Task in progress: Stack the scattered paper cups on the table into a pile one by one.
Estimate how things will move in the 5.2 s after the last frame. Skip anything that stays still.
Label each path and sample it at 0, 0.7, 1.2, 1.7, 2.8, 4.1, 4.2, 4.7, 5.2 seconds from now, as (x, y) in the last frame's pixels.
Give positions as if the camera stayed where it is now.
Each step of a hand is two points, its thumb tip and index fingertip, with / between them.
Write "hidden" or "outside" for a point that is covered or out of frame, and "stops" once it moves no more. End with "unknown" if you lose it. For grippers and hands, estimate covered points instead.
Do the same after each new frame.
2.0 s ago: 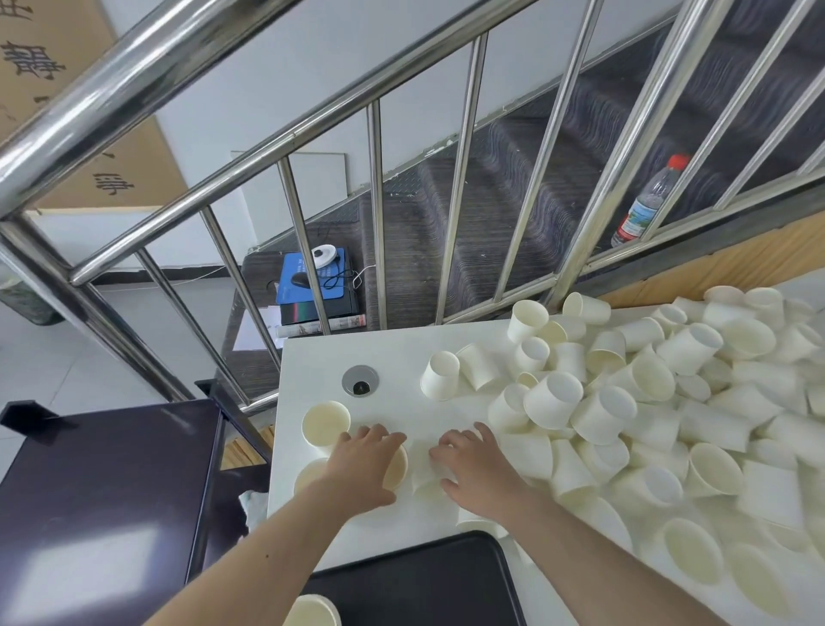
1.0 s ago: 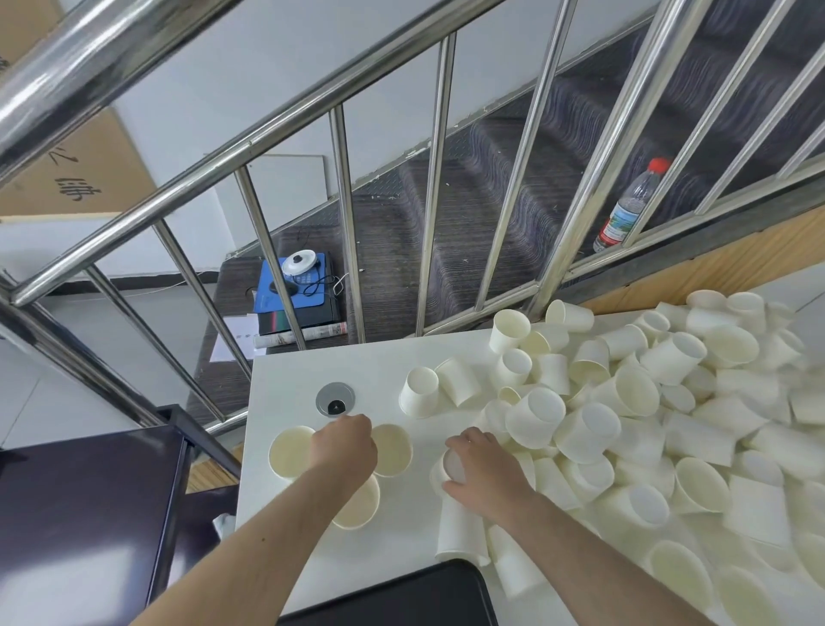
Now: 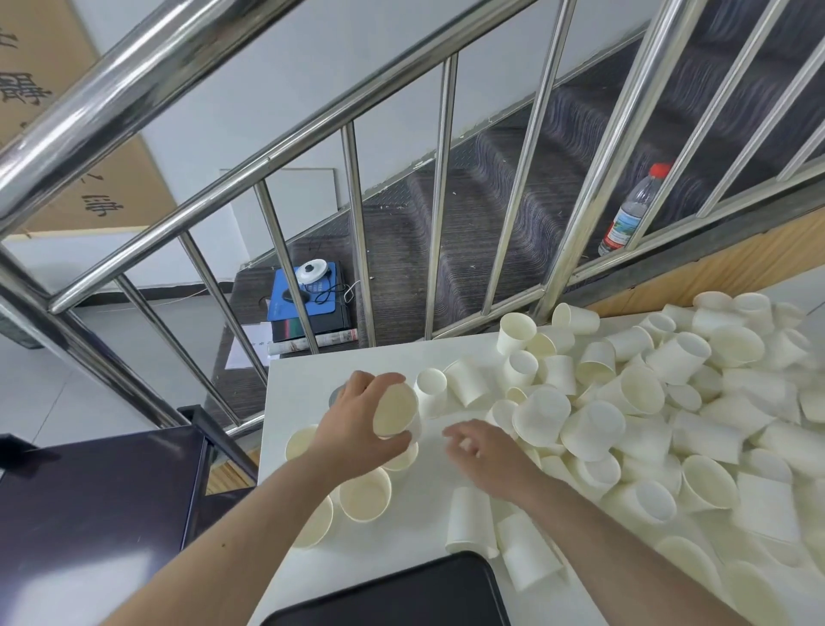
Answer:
white paper cup: (393, 409) (402, 445) (389, 442) stops
white paper cup: (472, 521) (465, 515) (438, 479) (444, 475) (444, 475) (444, 475) (444, 475) (437, 475) (442, 465)
white paper cup: (431, 390) (431, 390) (431, 390) (438, 388) (441, 391) (355, 447) (320, 442) hidden hidden
white paper cup: (541, 416) (541, 416) (541, 416) (541, 416) (486, 376) (353, 427) (319, 423) (317, 440) (321, 445)
left hand: (410, 431)/(404, 375) (407, 464)/(408, 413) (414, 443)/(400, 399) (437, 399)/(449, 360) (447, 416)/(443, 375) (374, 458)/(355, 412) (340, 447)/(313, 394) (333, 463)/(312, 405) (342, 454)/(318, 417)
right hand: (444, 442)/(442, 432) (476, 510)/(479, 501) (459, 458)/(445, 465) (477, 423)/(471, 410) (484, 368)/(500, 374) (415, 429)/(415, 415) (421, 433)/(417, 422) (430, 501)/(425, 442) (439, 476)/(431, 434)

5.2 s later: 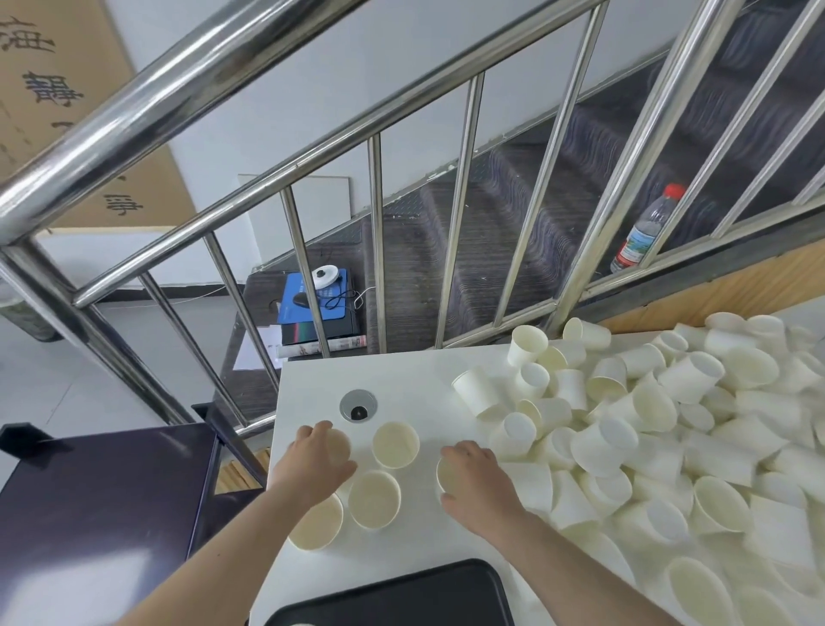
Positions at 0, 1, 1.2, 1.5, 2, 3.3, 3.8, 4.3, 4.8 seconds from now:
white paper cup: (317, 521) (315, 519) (315, 518) (314, 517) (318, 517) (329, 457) (324, 461) stops
white paper cup: (451, 474) (394, 445) (401, 437) (368, 479) (376, 497) (399, 490) stops
white paper cup: (530, 566) (530, 566) (530, 566) (530, 566) (530, 566) (530, 566) (530, 566) (553, 575) (535, 561)
left hand: (353, 458)/(329, 420) (321, 481)/(308, 434) (326, 505)/(310, 442) (323, 532)/(304, 459) (326, 540)/(311, 476) (346, 478)/(318, 416) (468, 527)/(468, 477) (554, 594)/(536, 523) (511, 542)/(512, 534)
right hand: (449, 485)/(441, 442) (381, 462)/(386, 416) (384, 450)/(392, 402) (351, 500)/(349, 444) (364, 524)/(360, 464) (388, 514)/(397, 445) (540, 536)/(536, 491) (615, 568)/(604, 518) (609, 560)/(586, 523)

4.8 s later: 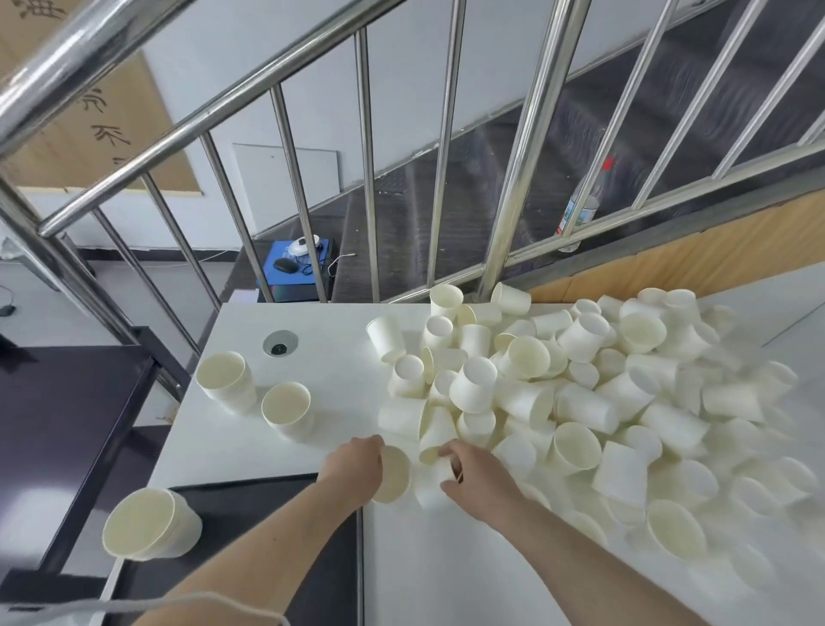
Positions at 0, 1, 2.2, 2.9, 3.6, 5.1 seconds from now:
white paper cup: (434, 483) (441, 499) stops
white paper cup: (402, 417) (410, 409) (385, 418) (385, 418) (385, 418) hidden
white paper cup: (406, 376) (406, 376) (410, 373) (408, 344) (402, 384) (389, 394)
white paper cup: (473, 385) (473, 385) (465, 386) (453, 345) (450, 390) (441, 418)
left hand: (367, 453)/(378, 451) (420, 410)/(398, 400) (406, 377)/(404, 346) (386, 322)/(393, 335) (413, 396)/(403, 373) (401, 403)/(380, 353)
right hand: (447, 475)/(440, 446) (446, 441)/(445, 435) (457, 382)/(467, 344) (453, 336)/(471, 347) (433, 356)/(440, 356) (422, 430)/(440, 376)

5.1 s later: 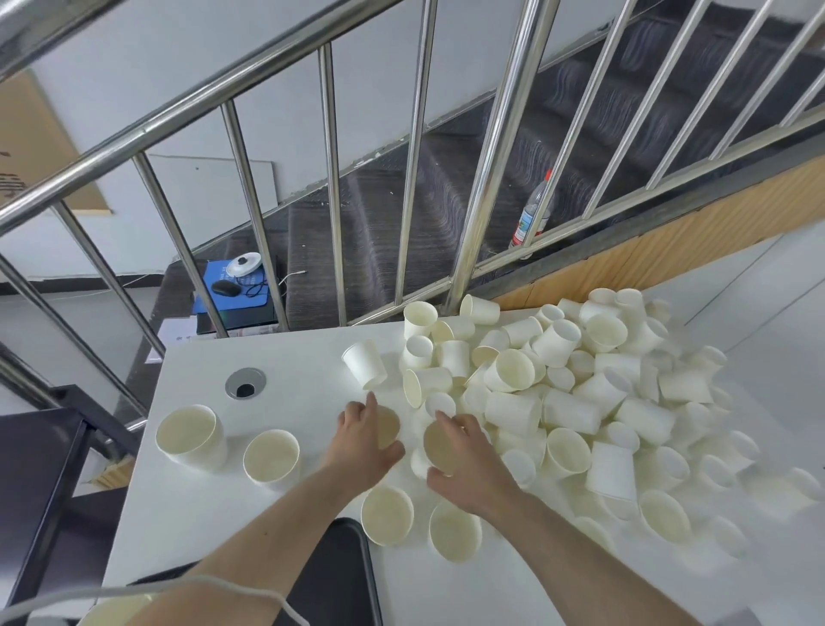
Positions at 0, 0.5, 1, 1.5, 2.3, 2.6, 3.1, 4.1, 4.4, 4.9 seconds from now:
white paper cup: (383, 427) (403, 495) (398, 520) (372, 475) (359, 474) stops
white paper cup: (442, 445) (476, 492) (449, 529) (421, 485) stops
white paper cup: (365, 364) (365, 364) (365, 364) (365, 364) (367, 361) (372, 362) (344, 367) (338, 378) (338, 378) hidden
white paper cup: (427, 385) (427, 385) (427, 385) (427, 385) (419, 382) (423, 378) (396, 389) (389, 386) stops
white paper cup: (513, 412) (513, 412) (513, 412) (513, 412) (513, 412) (513, 412) (513, 412) (433, 372) (412, 357) (347, 366)
white paper cup: (511, 370) (511, 370) (511, 370) (511, 370) (511, 370) (511, 370) (511, 370) (511, 370) (491, 359) (504, 364)
left hand: (400, 437)/(370, 385) (416, 515)/(405, 438) (400, 547)/(406, 480) (370, 496)/(377, 441) (364, 373)/(363, 356) (371, 359)/(371, 351) (342, 375)/(352, 377) (425, 388)/(406, 334) (427, 370)/(410, 324) (350, 381)/(350, 335)
right hand: (429, 463)/(437, 403) (459, 524)/(468, 446) (447, 557)/(441, 486) (417, 508)/(413, 447) (413, 397)/(410, 381) (414, 396)/(421, 391) (401, 388)/(410, 380) (452, 356)/(446, 353) (472, 350)/(477, 343) (495, 372)/(503, 338)

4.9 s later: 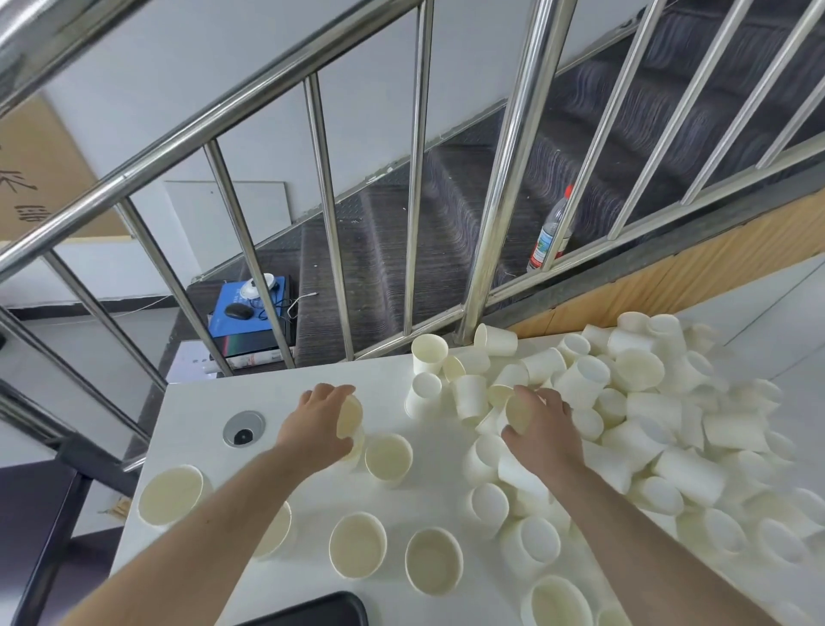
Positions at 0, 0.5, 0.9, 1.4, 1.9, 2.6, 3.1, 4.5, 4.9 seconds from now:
white paper cup: (346, 417) (348, 452) (341, 455) (334, 448) stops
white paper cup: (522, 410) (401, 437) (391, 465) (396, 471) stops
white paper cup: hidden hidden (483, 457) (483, 457) (477, 434) (469, 403) (471, 434) hidden hidden
white paper cup: hidden (527, 467) (527, 467) (527, 467) (524, 467) (538, 419) (496, 437) (464, 451) (464, 451)
white paper cup: hidden (501, 427) (501, 427) (501, 427) (501, 427) hidden hidden (490, 424) (495, 408)
left hand: (348, 436)/(350, 381) (347, 473)/(353, 422) (336, 476)/(348, 424) (413, 442)/(417, 406) (491, 466)/(503, 429) (449, 384)/(455, 391) (477, 427)/(468, 416) (424, 417)/(432, 389) (416, 371)/(401, 379)
right hand: (511, 423)/(519, 382) (389, 453)/(390, 401) (388, 485)/(378, 433) (495, 440)/(507, 404) (531, 485)/(522, 438) (541, 413)/(552, 412) (491, 410)/(490, 399) (495, 431)/(485, 404) (490, 413)/(501, 397)

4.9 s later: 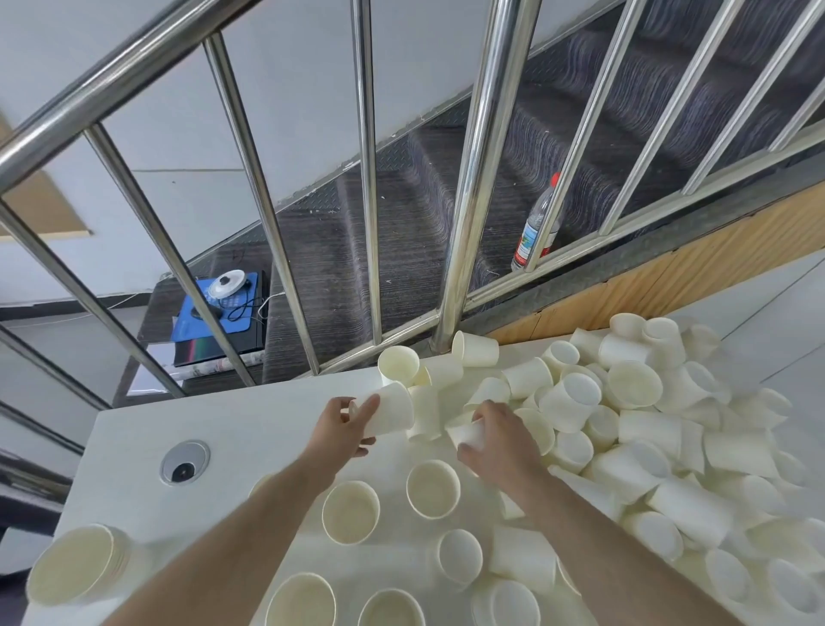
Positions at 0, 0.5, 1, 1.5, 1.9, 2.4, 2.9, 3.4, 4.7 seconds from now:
white paper cup: (385, 409) (392, 438) (393, 442) (387, 431) hidden hidden hidden hidden hidden
white paper cup: (469, 436) (438, 427) (421, 411) (391, 410) (296, 391) (312, 427) (310, 433) (299, 428) (299, 428)
white paper cup: (424, 413) (424, 413) (424, 413) (424, 413) (424, 413) (424, 413) (424, 413) (392, 416) (374, 436)
white paper cup: (398, 368) (398, 368) (398, 368) (398, 368) (398, 368) (398, 368) (398, 368) (398, 368) (416, 427)
left hand: (377, 396)/(362, 403) (410, 465)/(402, 422) (416, 471)/(403, 409) (411, 444)/(390, 395) (312, 411)/(279, 359) (327, 442)/(305, 396) (338, 449)/(304, 400) (386, 412)/(374, 387) (388, 406)/(380, 414)
right hand: (463, 443)/(476, 422) (429, 404)/(451, 385) (412, 410)/(433, 379) (392, 405)/(400, 391) (408, 410)/(404, 405) (399, 429)/(396, 416) (396, 433)/(392, 422) (419, 395)/(401, 372) (439, 408)/(425, 403)

